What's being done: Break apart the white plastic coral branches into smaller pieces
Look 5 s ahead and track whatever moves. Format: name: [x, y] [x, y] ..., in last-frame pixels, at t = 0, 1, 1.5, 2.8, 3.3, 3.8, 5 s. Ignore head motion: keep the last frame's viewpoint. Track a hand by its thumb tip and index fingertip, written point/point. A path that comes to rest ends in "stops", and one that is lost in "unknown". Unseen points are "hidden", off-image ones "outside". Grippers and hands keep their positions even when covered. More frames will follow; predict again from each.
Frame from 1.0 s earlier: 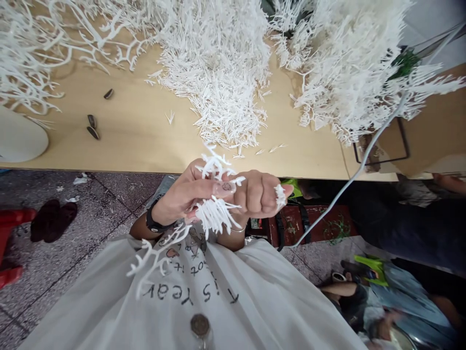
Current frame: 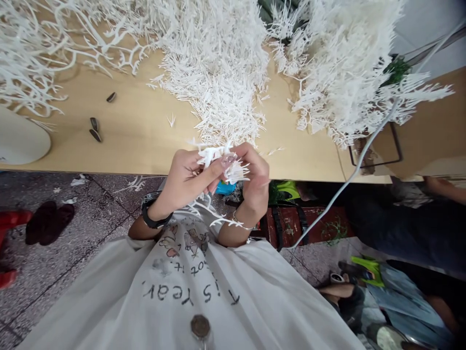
white plastic coral branch: [222, 170] [207, 183] hidden [159, 183] [172, 189] [243, 232] [242, 201]
left hand: [233, 166]/[217, 187] [219, 185]/[195, 215] unknown
right hand: [258, 165]/[227, 170] [263, 169]/[247, 204] [308, 158]/[276, 195] [199, 215]/[192, 181] [242, 167]/[241, 182] [263, 172]/[255, 190] [267, 192]/[257, 207]

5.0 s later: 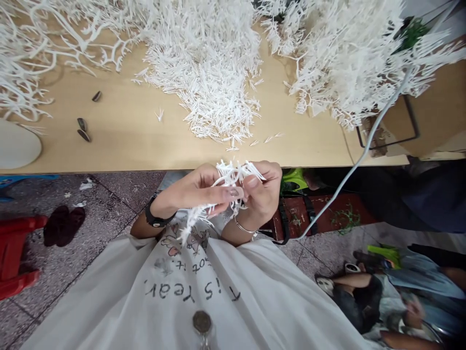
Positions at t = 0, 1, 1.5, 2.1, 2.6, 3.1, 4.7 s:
white plastic coral branch: [226, 190] [222, 198] [217, 195] [201, 183] [194, 173] [183, 187] [183, 219]
left hand: [245, 189]/[217, 210] [240, 206]/[225, 216] [230, 198]/[204, 215] [220, 184]/[199, 207] [208, 171]/[195, 192] [206, 191]/[191, 197] [189, 206]/[173, 240]
right hand: [247, 177]/[245, 196] [271, 187]/[261, 197] [310, 168]/[278, 196] [253, 100]/[240, 106] [233, 116]/[203, 122] [207, 177]/[198, 172] [219, 193]/[203, 204]

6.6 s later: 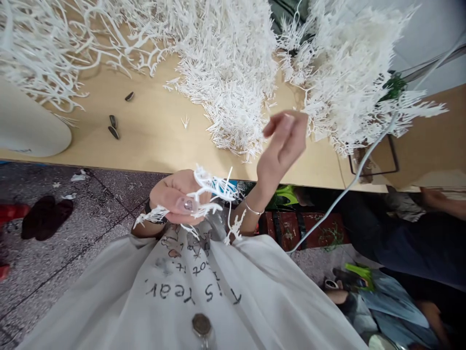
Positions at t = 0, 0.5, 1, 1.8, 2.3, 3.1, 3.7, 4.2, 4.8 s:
white plastic coral branch: hidden [206, 191] [205, 201] [211, 196] [211, 210] [217, 192] [222, 207] [218, 212] [218, 205]
right hand: [288, 123]/[266, 125] [241, 162]/[203, 154] [233, 183]/[215, 197] [230, 159]/[229, 191] [257, 154]/[239, 163] [235, 170]/[220, 169] [251, 186]/[245, 192] [253, 176]/[241, 205] [240, 172]/[237, 193]

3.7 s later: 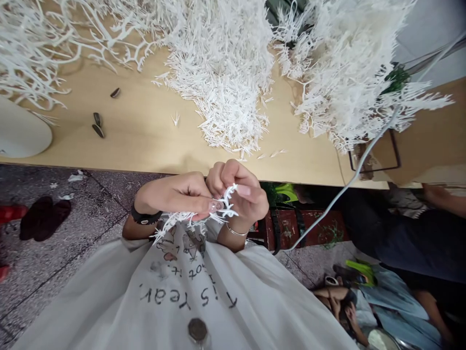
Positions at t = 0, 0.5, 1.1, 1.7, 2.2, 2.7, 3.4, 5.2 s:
white plastic coral branch: [208, 209] [205, 213] [205, 206] [210, 208] [202, 198] [205, 194] [208, 189] [184, 172]
left hand: [224, 207]/[187, 223] [221, 215]/[184, 228] [219, 202]/[187, 222] [224, 207]/[188, 224] [210, 180]/[183, 208] unknown
right hand: [237, 186]/[233, 192] [241, 175]/[232, 205] [228, 171]/[227, 193] [236, 174]/[237, 199] [259, 172]/[255, 188] [284, 140]/[276, 149] [222, 185]/[222, 194] [280, 136]/[287, 139]

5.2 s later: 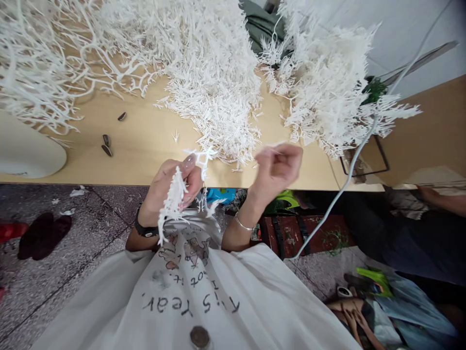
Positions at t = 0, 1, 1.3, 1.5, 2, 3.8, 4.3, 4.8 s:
white plastic coral branch: [186, 185] [212, 202] [209, 201] [209, 209] [198, 205] [203, 221] [202, 223] [188, 201]
left hand: [192, 160]/[183, 198] [220, 177]/[200, 198] [219, 173]/[193, 195] [227, 180]/[200, 204] [221, 186]/[187, 210] [216, 190]/[197, 220] [221, 231]/[187, 228] [193, 187]/[173, 215]
right hand: [268, 150]/[275, 153] [228, 184]/[219, 195] [205, 204]/[215, 207] [217, 206]/[219, 217] unknown

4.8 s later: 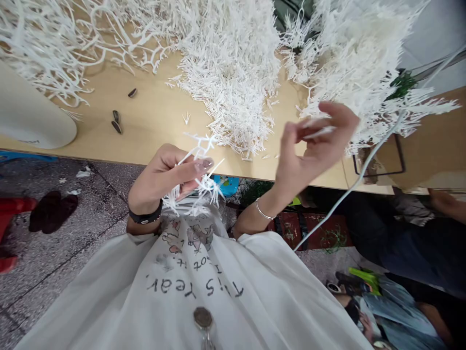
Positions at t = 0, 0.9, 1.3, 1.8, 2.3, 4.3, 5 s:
white plastic coral branch: [200, 180] [205, 175] [219, 201] [214, 191] [222, 185] [231, 180] [233, 168]
left hand: [207, 165]/[183, 194] [221, 156]/[186, 185] [242, 168]/[199, 187] [236, 148]/[220, 180] [229, 174]/[239, 173] [246, 165]/[237, 194] [231, 138]/[235, 167]
right hand: [295, 124]/[311, 113] [224, 174]/[223, 196] [276, 176]/[268, 193] [270, 118]/[276, 119] [235, 182]/[240, 193] [277, 167]/[255, 195] [263, 135]/[273, 123]

